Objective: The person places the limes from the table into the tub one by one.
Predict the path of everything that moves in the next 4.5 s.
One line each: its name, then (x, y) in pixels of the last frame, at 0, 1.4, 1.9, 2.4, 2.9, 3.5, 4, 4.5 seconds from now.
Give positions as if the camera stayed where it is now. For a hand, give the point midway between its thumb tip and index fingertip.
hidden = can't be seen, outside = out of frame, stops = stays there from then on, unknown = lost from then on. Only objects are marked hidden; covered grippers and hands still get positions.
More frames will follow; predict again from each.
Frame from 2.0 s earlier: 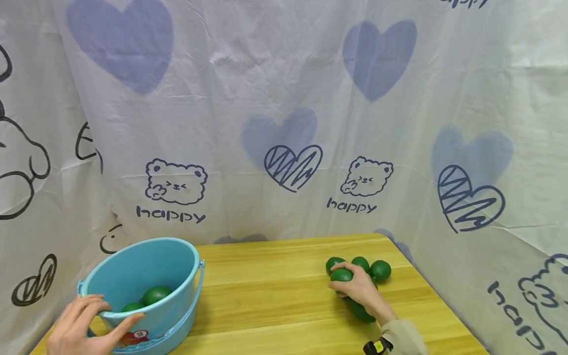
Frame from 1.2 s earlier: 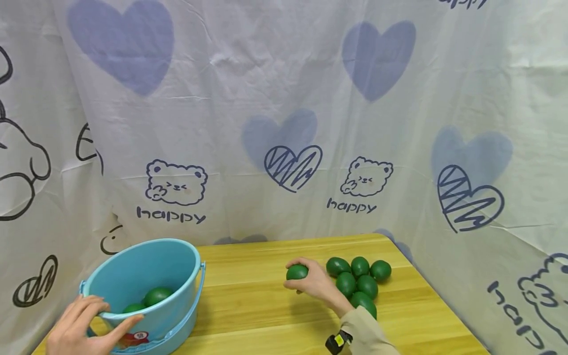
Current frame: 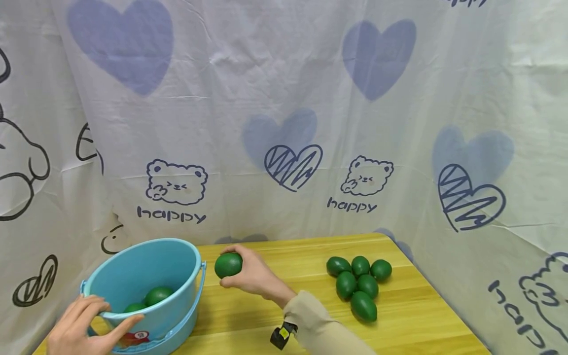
green lime: (228, 265) (175, 265) hidden hidden hidden hidden hidden hidden
right hand: (222, 263) (177, 260) (176, 262) (177, 262) (190, 265) (231, 261) (265, 261) (285, 259)

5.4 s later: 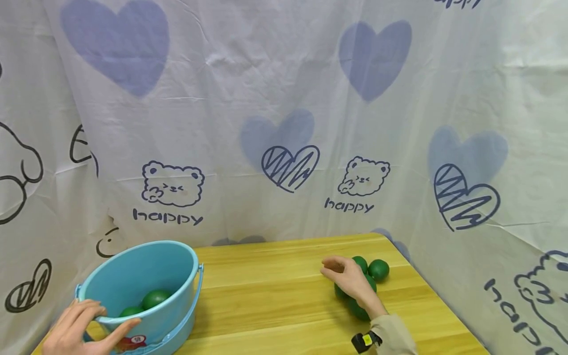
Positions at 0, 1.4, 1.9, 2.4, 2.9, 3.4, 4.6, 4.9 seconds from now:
green lime: (359, 308) (359, 308) (355, 310) (352, 307) (343, 302) (342, 301) (327, 281) (321, 282)
right hand: (318, 260) (349, 294) (344, 299) (338, 297) (332, 298) (329, 297) (311, 275) (306, 276)

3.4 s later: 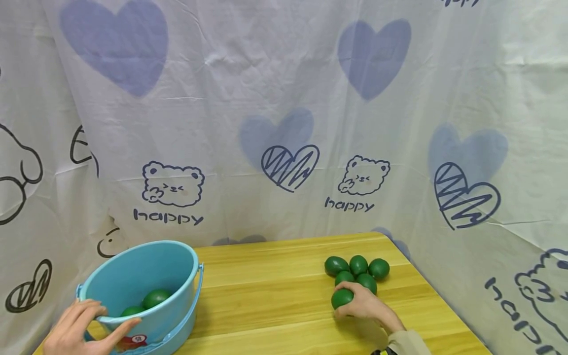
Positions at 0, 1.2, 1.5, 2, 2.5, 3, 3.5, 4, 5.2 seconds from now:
green lime: (343, 300) (328, 280) (322, 281) (320, 283) (316, 281) (295, 277) (268, 274) (242, 265) (190, 255)
right hand: (330, 296) (311, 274) (306, 276) (305, 278) (300, 277) (281, 273) (255, 270) (231, 264) (185, 253)

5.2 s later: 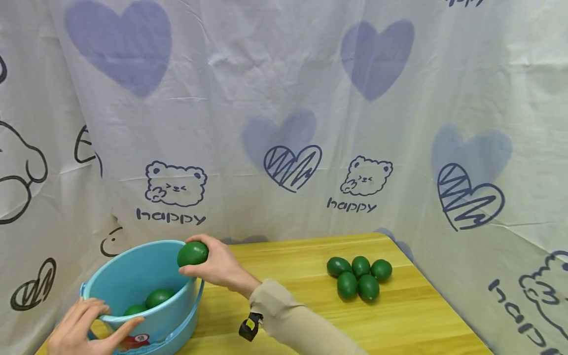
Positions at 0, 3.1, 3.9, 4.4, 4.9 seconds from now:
green lime: (193, 254) (141, 296) stops
right hand: (188, 253) (243, 261) (299, 249) (328, 243) (355, 238)

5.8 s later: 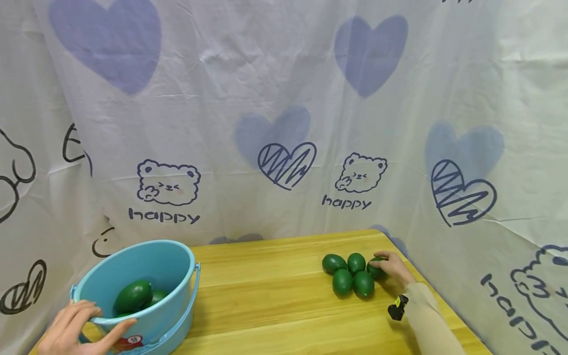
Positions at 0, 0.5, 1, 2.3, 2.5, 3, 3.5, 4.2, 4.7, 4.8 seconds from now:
green lime: (377, 268) (383, 274) (388, 269) (362, 254) (354, 253) (337, 254) (312, 258) (267, 261) (246, 261) (246, 261)
right hand: (366, 254) (373, 261) (375, 257) (345, 245) (338, 245) (321, 247) (298, 250) (254, 257) (235, 258) (234, 259)

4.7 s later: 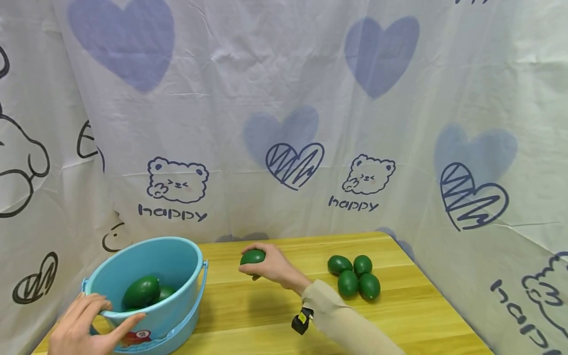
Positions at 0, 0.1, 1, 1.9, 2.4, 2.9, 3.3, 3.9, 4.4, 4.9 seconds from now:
green lime: (253, 259) (253, 259) (219, 249) (188, 251) (176, 282) hidden hidden hidden hidden hidden
right hand: (241, 256) (240, 257) (212, 248) (186, 249) (187, 251) (196, 251) (215, 254) (251, 256) (277, 256) (307, 254)

